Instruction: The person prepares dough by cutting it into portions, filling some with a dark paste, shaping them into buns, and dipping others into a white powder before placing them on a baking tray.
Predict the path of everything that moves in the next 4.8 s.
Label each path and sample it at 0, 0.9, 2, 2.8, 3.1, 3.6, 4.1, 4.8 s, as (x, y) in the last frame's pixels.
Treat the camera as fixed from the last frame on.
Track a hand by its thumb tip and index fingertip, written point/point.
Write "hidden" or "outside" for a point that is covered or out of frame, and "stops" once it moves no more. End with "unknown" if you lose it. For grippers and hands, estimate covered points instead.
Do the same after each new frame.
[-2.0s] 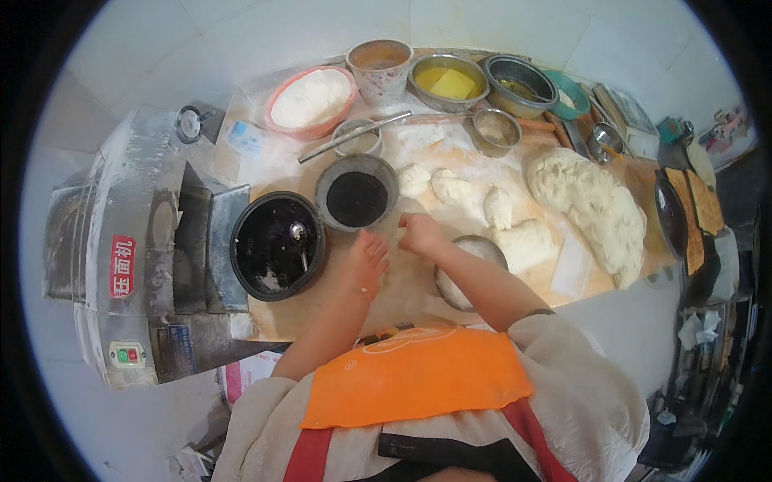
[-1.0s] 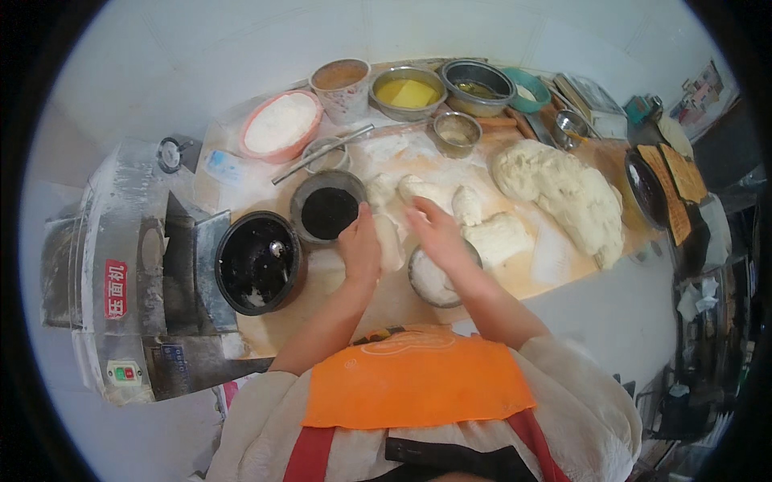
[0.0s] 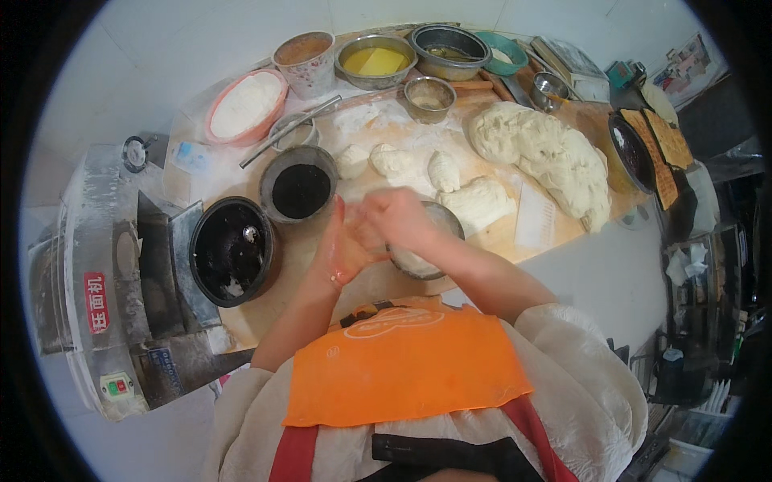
dough piece for a filled bun: (365, 229) (382, 228) (349, 262) (341, 247) (338, 249) (328, 242) (364, 242) (370, 242)
steel bowl of white powder: (426, 241) (430, 241) (381, 229) stops
small pale spoon: hidden (415, 258) (391, 234) (391, 233) (393, 250) (396, 240) (383, 248) (394, 240)
left hand: (338, 197)/(379, 209) (381, 208)/(389, 209) (341, 246)/(347, 247) (321, 235)/(334, 228) (314, 236)/(333, 224) (320, 232)/(325, 222) (346, 223)/(365, 219) (342, 223)/(364, 217)
right hand: (356, 209)/(371, 221) (438, 283)/(428, 266) (407, 252)/(401, 241) (417, 243)/(406, 232) (411, 255)/(404, 250) (421, 248)/(411, 241) (402, 283)/(386, 258) (418, 246)/(407, 241)

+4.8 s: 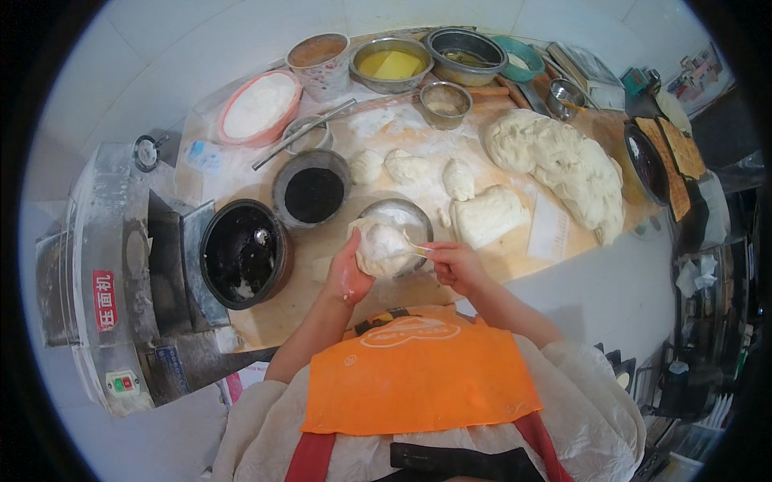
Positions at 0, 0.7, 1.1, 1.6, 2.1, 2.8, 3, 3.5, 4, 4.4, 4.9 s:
dough piece for a filled bun: (382, 247) (376, 246) (377, 253) (380, 249) (377, 259) (388, 243) (385, 242) (382, 251) (375, 249) (357, 247) (340, 250)
small pale spoon: (407, 247) hidden hidden hidden hidden hidden (431, 263) stops
left hand: (354, 228)/(377, 222) (339, 227)/(372, 217) (367, 231)/(385, 232) (371, 211)/(401, 230) (366, 197)/(376, 219) (361, 218)/(395, 217) (344, 215)/(375, 215) (355, 212)/(389, 219) (347, 217)/(377, 216) (334, 219)/(365, 219) (313, 225)/(342, 225)
right hand: (430, 253)/(420, 248) (390, 266)/(391, 233) (400, 265)/(402, 251) (391, 251)/(392, 239) (390, 268)/(383, 253) (397, 235)/(400, 224) (393, 233)/(392, 206) (382, 244)/(391, 234) (381, 241)/(374, 231) (364, 253)/(356, 237) (347, 252)/(327, 233)

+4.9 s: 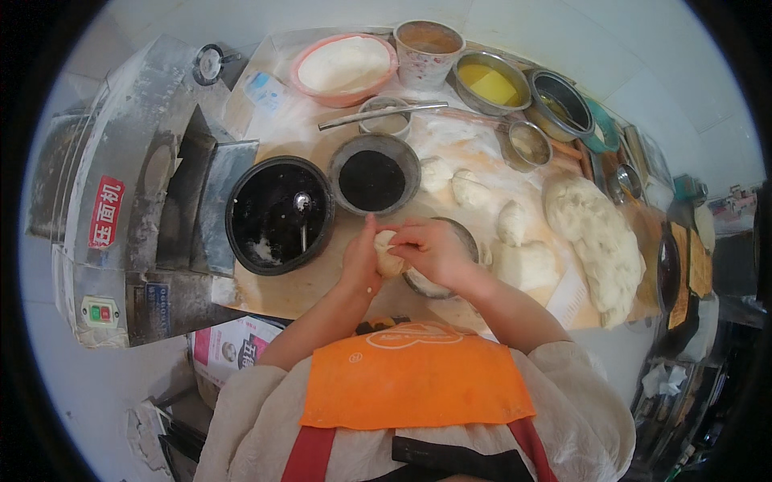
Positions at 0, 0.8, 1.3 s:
dough piece for a filled bun: (388, 253) (376, 182) (453, 165)
left hand: (367, 215)/(396, 227) (344, 236)/(375, 241) (345, 234)/(374, 240)
right hand: (400, 260)/(387, 234) (388, 189)/(370, 168) (465, 164)/(457, 142)

